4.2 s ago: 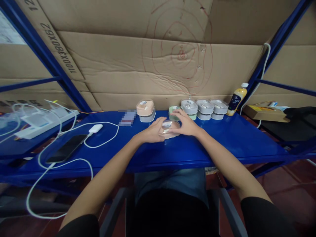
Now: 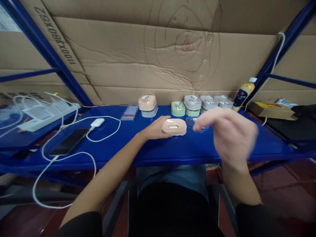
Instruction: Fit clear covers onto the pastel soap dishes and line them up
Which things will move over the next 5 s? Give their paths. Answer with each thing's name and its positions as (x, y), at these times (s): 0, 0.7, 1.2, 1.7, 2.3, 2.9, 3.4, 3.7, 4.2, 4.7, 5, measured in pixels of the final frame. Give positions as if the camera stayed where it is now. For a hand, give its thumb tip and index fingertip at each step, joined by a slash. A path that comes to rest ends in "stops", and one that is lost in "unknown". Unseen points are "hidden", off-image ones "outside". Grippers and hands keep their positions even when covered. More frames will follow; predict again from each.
peach soap dish: (174, 127) (177, 129) (174, 128) (171, 128) (170, 121) (174, 100) (176, 102) (176, 101) (179, 102) stops
clear soap dish cover: (196, 123) (178, 121) (173, 124) (171, 124) (171, 117) (175, 97) (176, 98) (176, 97) (179, 99) stops
left hand: (171, 136)/(172, 117) (175, 140)/(171, 114) (174, 139)/(169, 113) (173, 139)/(171, 118) (168, 126)/(165, 110) (160, 113)/(157, 105) (156, 106)/(147, 96) (168, 107)/(170, 100) (184, 107)/(172, 94) (184, 103)/(178, 95) (184, 103)/(178, 95)
right hand: (206, 117)/(192, 129) (180, 131)/(178, 116) (171, 135)/(169, 118) (170, 136)/(166, 118) (175, 133)/(170, 112) (172, 108)/(179, 97) (172, 106)/(179, 96) (170, 106)/(179, 96) (182, 118)/(185, 112) stops

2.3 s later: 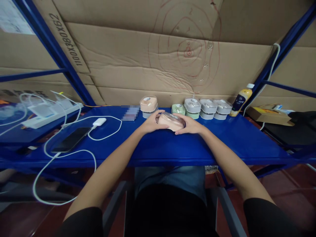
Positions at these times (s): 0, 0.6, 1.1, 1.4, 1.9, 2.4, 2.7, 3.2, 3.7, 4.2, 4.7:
peach soap dish: (170, 122) (175, 103) (177, 105) (177, 104) stops
clear soap dish cover: (171, 119) (176, 100) (177, 101) (177, 100) stops
peach soap dish: (149, 105) (149, 105) (149, 105) (149, 105) (149, 105) (149, 105) (149, 105) (149, 105) (150, 103) (160, 102) (176, 127)
clear soap dish cover: (148, 101) (148, 101) (148, 101) (148, 101) (148, 101) (148, 101) (148, 101) (148, 101) (150, 100) (159, 99) (177, 123)
left hand: (168, 128)/(166, 112) (161, 115)/(158, 107) (157, 108)/(149, 98) (169, 109)/(171, 103) (184, 109)/(173, 97) (184, 106)/(179, 98) (184, 106)/(178, 98) (180, 103)/(171, 95) (157, 107)/(146, 98) (160, 108)/(154, 96) (173, 134)/(177, 119)
right hand: (175, 135)/(171, 114) (173, 110)/(180, 100) (172, 108)/(180, 99) (171, 108)/(180, 99) (182, 121)/(185, 114) (180, 121)/(183, 115) (180, 121)/(183, 115) (180, 120)/(184, 116) (184, 120)/(182, 121) (180, 115)/(183, 123) (177, 132)/(174, 116)

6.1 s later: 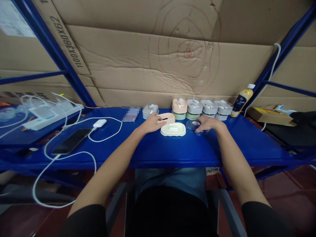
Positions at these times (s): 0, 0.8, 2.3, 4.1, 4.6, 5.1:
peach soap dish: (166, 118) (177, 129) (163, 123) (165, 112) stops
clear soap dish cover: hidden (193, 119) (162, 119) (165, 109) stops
cream soap dish base: (173, 130) (173, 130) (166, 128) hidden hidden hidden
gray soap dish: (150, 112) (150, 112) (150, 112) (151, 110) (152, 117) (153, 122)
clear soap dish cover: (150, 109) (150, 109) (150, 109) (151, 107) (150, 113) (153, 119)
left hand: (166, 121)/(164, 123) (172, 137)/(177, 120) (169, 132)/(156, 119) (154, 117)/(152, 107) (156, 116)/(142, 110) (157, 125)/(148, 115)

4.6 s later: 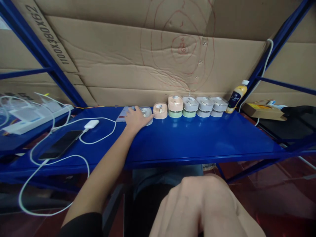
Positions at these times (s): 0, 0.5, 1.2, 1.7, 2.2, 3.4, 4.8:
gray soap dish: (146, 116) (148, 121) (171, 129) (176, 130) (163, 120) (178, 130) (161, 102)
clear soap dish cover: (146, 112) (149, 117) (171, 125) (192, 115) (191, 118) (178, 126) (161, 99)
left hand: (152, 115)/(137, 109) (153, 123)/(143, 114) (171, 141)/(173, 118) (173, 138)/(176, 131) (161, 124)/(159, 124) (177, 142)/(172, 114) (169, 104)/(152, 98)

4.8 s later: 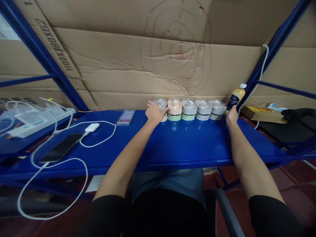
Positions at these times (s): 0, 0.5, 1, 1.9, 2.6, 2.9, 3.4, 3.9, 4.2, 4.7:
peach soap dish: (174, 107) (175, 108) (167, 108) (153, 108) stops
clear soap dish cover: (174, 103) (175, 104) (167, 104) (153, 104) stops
peach soap dish: (163, 117) (162, 118) (152, 119) (137, 119) stops
gray soap dish: (160, 106) (161, 108) (153, 108) (137, 108) stops
clear soap dish cover: (160, 103) (161, 104) (153, 104) (137, 104) stops
gray soap dish: (218, 108) (218, 108) (210, 108) (198, 107) (205, 100) (187, 117) (175, 128) (175, 129) stops
clear soap dish cover: (218, 105) (218, 105) (210, 104) (198, 104) (205, 98) (187, 112) (174, 124) (174, 123) (175, 121) (175, 127)
cream soap dish base: hidden hidden hidden hidden hidden (181, 122) (179, 128) (177, 133) (176, 136) (176, 136)
green soap dish: (174, 117) (175, 117) (167, 118) (153, 118) stops
green soap dish: (188, 117) (188, 118) (181, 118) (168, 118) stops
gray soap dish: (189, 107) (189, 107) (182, 107) (168, 107) stops
gray soap dish: (203, 107) (204, 107) (196, 107) (183, 107) stops
gray soap dish: (202, 117) (203, 117) (195, 118) (183, 117) stops
gray soap dish: (216, 117) (216, 117) (208, 117) (194, 113) stops
left hand: (168, 108)/(152, 102) (157, 100)/(151, 104) (144, 99)/(142, 104) (131, 98)/(127, 104) (158, 110)/(158, 110) (167, 123)/(165, 114) (169, 135)/(168, 119) (169, 137)/(167, 116) (170, 139)/(168, 114) (173, 141)/(172, 121)

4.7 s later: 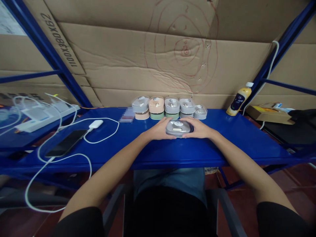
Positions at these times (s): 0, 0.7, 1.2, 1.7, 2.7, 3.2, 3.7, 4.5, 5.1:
gray soap dish: (178, 129) (178, 129) (179, 128) (163, 120) (158, 119) (180, 128) (182, 129) (194, 130) (217, 114)
clear soap dish cover: (178, 125) (199, 117) (199, 118) (201, 118) (198, 123) (199, 112) (182, 125) (195, 126) (217, 111)
cream soap dish base: (180, 134) (180, 134) (180, 134) (180, 134) (180, 134) (180, 134) (185, 137) (196, 137) hidden
left hand: (176, 140)/(175, 119) (176, 136)/(178, 123) (177, 134)/(179, 129) (161, 123)/(158, 121) (158, 126)/(153, 121) (179, 136)/(178, 126) (182, 141)/(175, 113) (180, 138)/(178, 119) (179, 134)/(177, 120)
right hand: (182, 138)/(177, 121) (196, 120)/(197, 118) (196, 119)/(198, 119) (198, 121)/(201, 119) (198, 132)/(195, 119) (194, 123)/(196, 106) (182, 136)/(178, 117) (198, 138)/(190, 121) (215, 117)/(224, 112)

